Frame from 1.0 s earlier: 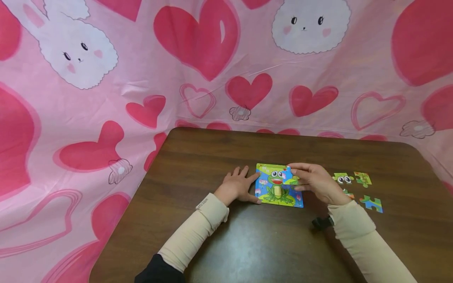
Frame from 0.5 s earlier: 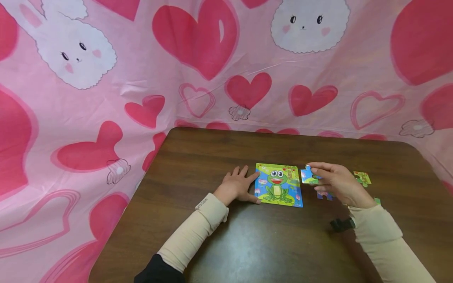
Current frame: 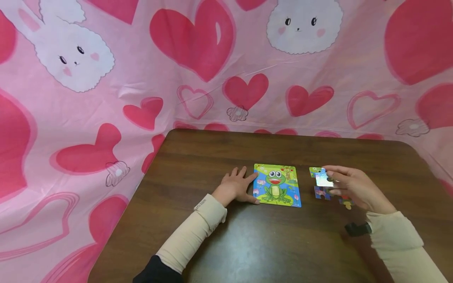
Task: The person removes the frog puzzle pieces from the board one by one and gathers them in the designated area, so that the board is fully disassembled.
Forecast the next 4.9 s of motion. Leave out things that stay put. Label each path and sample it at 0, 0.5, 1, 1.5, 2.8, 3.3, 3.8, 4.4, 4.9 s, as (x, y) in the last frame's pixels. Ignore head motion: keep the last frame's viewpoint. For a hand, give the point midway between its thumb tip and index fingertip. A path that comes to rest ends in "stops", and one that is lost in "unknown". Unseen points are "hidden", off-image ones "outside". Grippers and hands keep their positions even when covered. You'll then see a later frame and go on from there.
blue puzzle corner piece with frog's left-side lily pad: (324, 178) (336, 185) (335, 189) (328, 205) (324, 215) stops
right hand: (325, 172) (340, 179) (339, 184) (328, 197) (335, 194) (303, 180) (280, 180) (277, 184) (277, 185)

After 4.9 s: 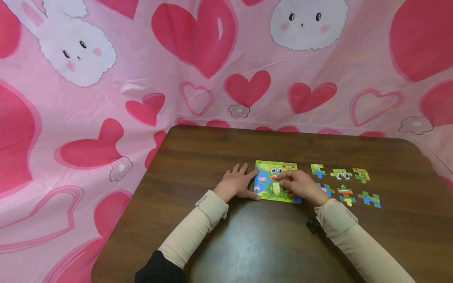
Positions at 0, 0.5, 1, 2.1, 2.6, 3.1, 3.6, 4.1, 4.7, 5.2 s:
green frog belly puzzle piece: (277, 191) (276, 190) (277, 190) (277, 189) (277, 182) (288, 170) (305, 169) (336, 178) (371, 187) (364, 205)
right hand: (278, 182) (279, 183) (279, 185) (282, 185) (282, 176) (292, 163) (311, 159) (346, 167) (385, 179) (379, 197)

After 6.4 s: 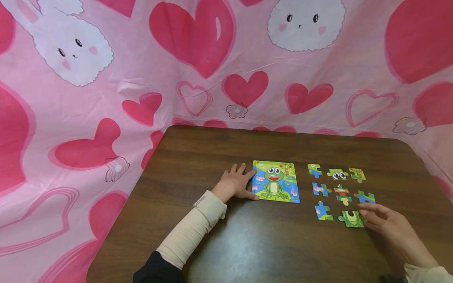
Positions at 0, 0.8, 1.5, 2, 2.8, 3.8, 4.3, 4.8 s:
right hand: (360, 212) (349, 191) (296, 174) (282, 171) (279, 175) (283, 184) (285, 188) (287, 181)

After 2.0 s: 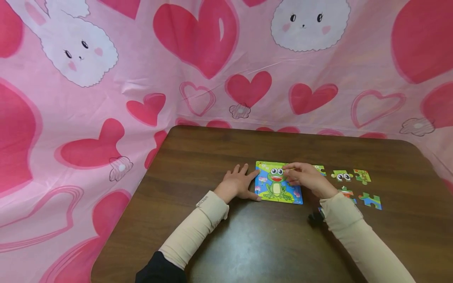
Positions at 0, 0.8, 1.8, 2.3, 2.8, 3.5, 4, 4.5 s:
blue and green puzzle corner piece: (294, 196) (294, 196) (291, 193) (292, 193) (291, 192) (296, 172) (305, 169) (337, 174)
right hand: (284, 172) (281, 175) (286, 185) (287, 189) (290, 182) (296, 159) (304, 156) (337, 160)

